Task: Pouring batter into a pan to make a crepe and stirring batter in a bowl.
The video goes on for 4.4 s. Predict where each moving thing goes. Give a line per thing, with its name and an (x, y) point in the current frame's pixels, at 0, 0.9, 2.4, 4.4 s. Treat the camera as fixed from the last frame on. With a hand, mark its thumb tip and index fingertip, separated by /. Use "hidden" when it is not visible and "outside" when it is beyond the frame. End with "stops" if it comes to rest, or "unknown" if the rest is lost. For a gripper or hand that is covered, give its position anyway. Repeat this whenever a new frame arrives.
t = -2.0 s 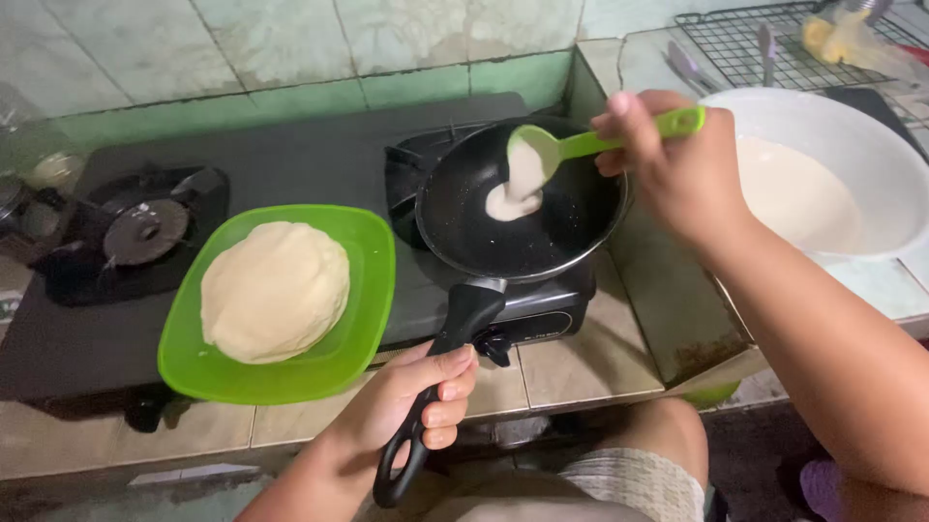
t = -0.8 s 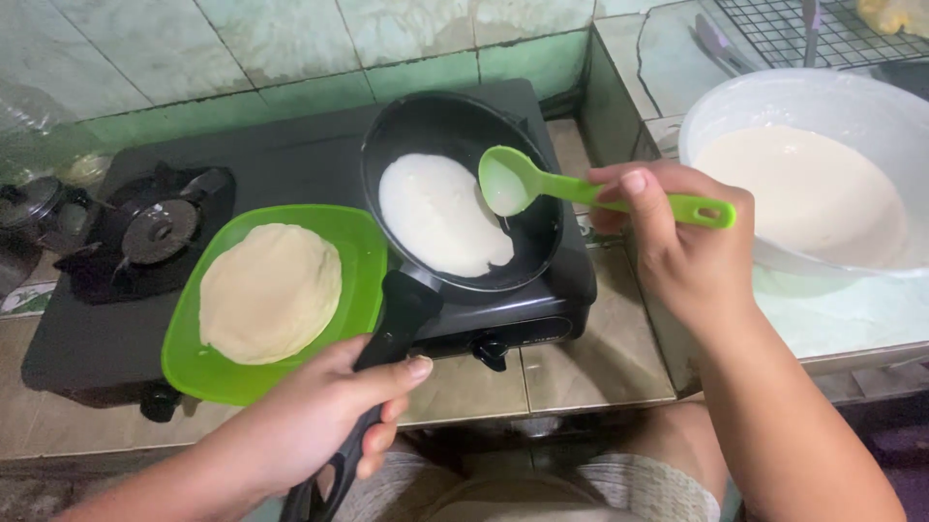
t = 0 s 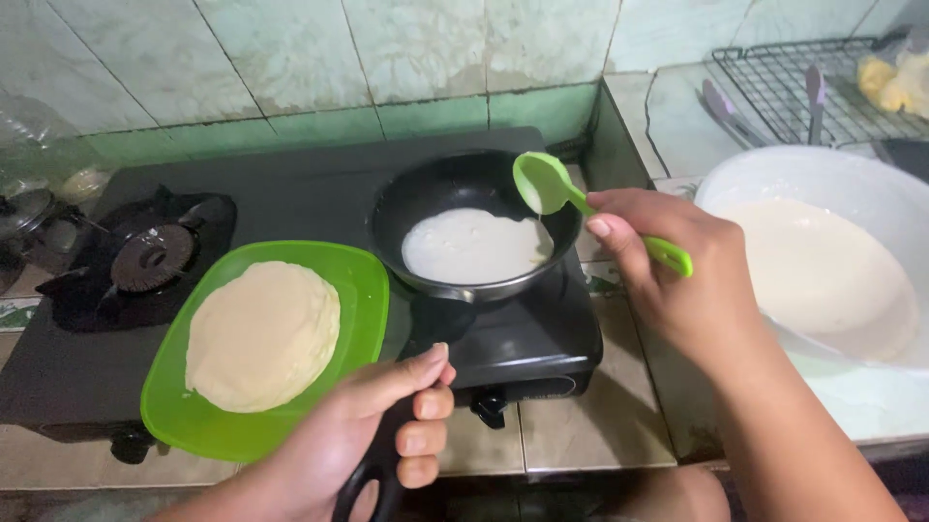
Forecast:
black frying pan: (475, 225) (452, 234) (458, 139) (446, 212)
green plastic ladle: (585, 207) (517, 179) (546, 134) hidden
left hand: (433, 349)/(438, 383) (444, 374)/(454, 393) (461, 429)/(459, 421) (400, 336)/(455, 361)
right hand: (595, 221)/(598, 210) (510, 205)/(519, 182) (588, 180)/(580, 188) unknown

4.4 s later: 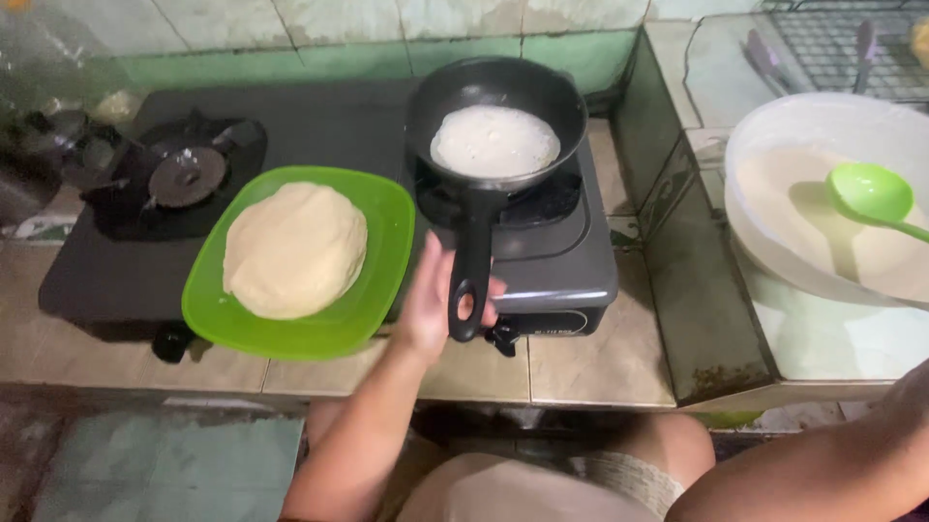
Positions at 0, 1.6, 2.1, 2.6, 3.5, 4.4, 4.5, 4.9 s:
green plastic ladle: hidden hidden hidden (908, 237) outside outside outside outside
left hand: (443, 243)/(492, 276) (508, 333)/(500, 344) (506, 332)/(497, 344) (578, 365)/(555, 383) (783, 274)/(721, 134) (750, 279)/(737, 152) stops

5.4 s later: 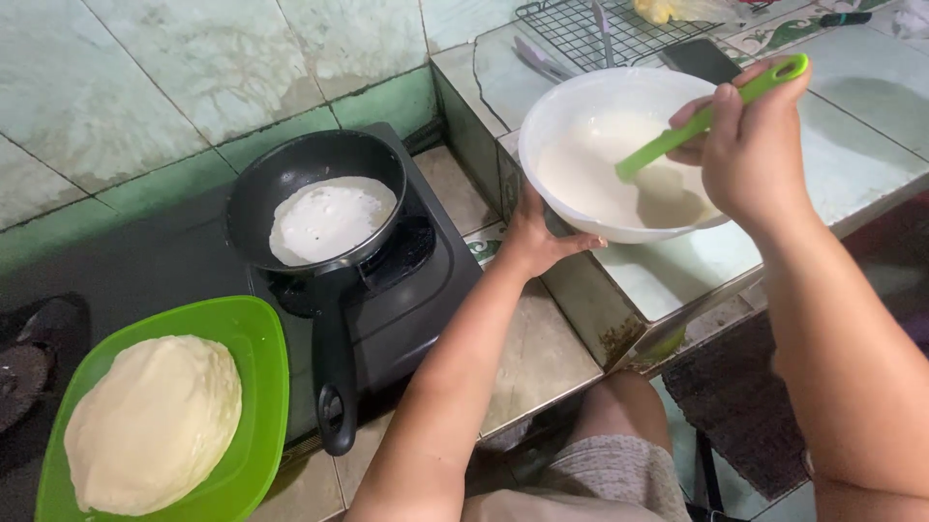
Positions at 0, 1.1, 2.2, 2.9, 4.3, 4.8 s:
green plastic ladle: (690, 128) (743, 128) (679, 112) (721, 107) (738, 110) (685, 120)
right hand: (730, 85)/(747, 81) (770, 76)/(801, 59) (713, 77)/(735, 65) (757, 62)/(774, 45) (753, 61)/(773, 42) (715, 81)/(735, 60)

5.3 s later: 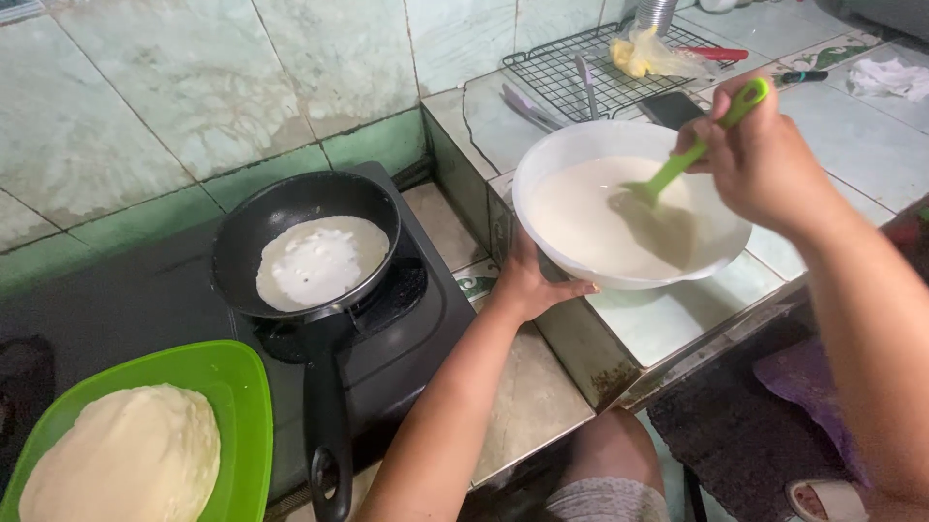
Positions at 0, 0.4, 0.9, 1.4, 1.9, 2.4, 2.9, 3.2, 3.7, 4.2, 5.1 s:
green plastic ladle: (685, 157) (670, 173) (679, 154) (596, 155) (631, 218) (643, 153) (603, 178) (664, 200) (751, 178) (630, 128) (739, 192)
right hand: (704, 129)/(718, 114) (695, 136)/(712, 119) (689, 115)/(709, 98) (605, 131)/(620, 113) (674, 200)/(692, 190) (649, 145)/(668, 132) (636, 166)/(654, 149) (728, 158)/(757, 131) (811, 103)/(829, 81) (655, 108)/(674, 67) (793, 140)/(812, 134)

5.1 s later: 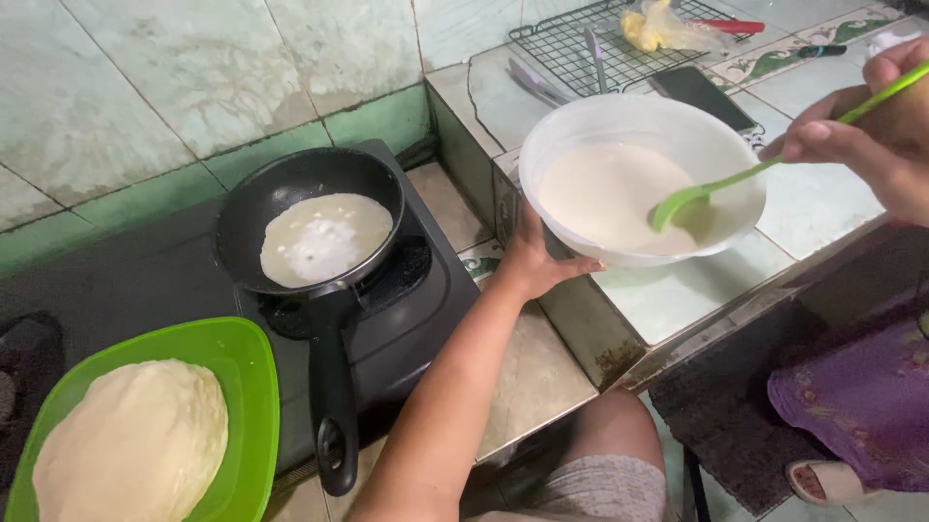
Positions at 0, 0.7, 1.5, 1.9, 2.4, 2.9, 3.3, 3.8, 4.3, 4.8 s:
green plastic ladle: (762, 167) (705, 97) (689, 146) (600, 128) (593, 189) (723, 196) (656, 165) (659, 157) (744, 177) (661, 151)
right hand: (822, 111)/(843, 104) (731, 67)/(766, 43) (689, 79)/(727, 60) (590, 161)/(588, 136) (600, 205)/(595, 198) (799, 164)/(821, 149) (694, 137)/(720, 133) (702, 125)/(723, 121) (801, 136)/(810, 132) (695, 126)/(711, 116)

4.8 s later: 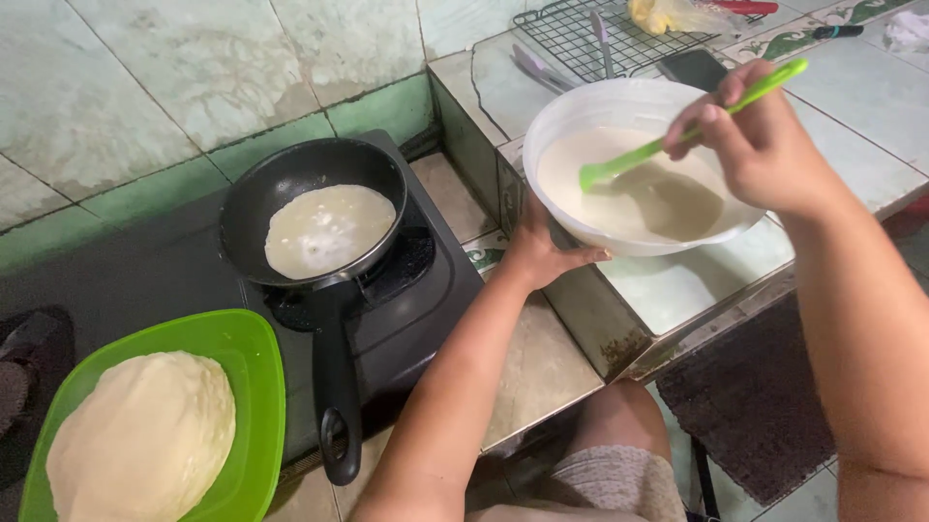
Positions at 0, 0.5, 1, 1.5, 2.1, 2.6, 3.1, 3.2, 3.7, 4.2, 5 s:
green plastic ladle: (672, 139) (701, 133) (746, 152) (673, 113) (671, 125) (682, 143) (693, 163) (715, 157) (666, 126) (735, 145) (707, 152)
right hand: (708, 112)/(725, 101) (741, 86)/(760, 87) (795, 108)/(817, 108) (697, 82)/(721, 79) (661, 77)/(676, 79) (772, 18)/(741, 100) (799, 19)/(765, 109) (808, 11)/(773, 103) (771, 19)/(732, 101) (844, 2)/(799, 88) outside/(786, 99)

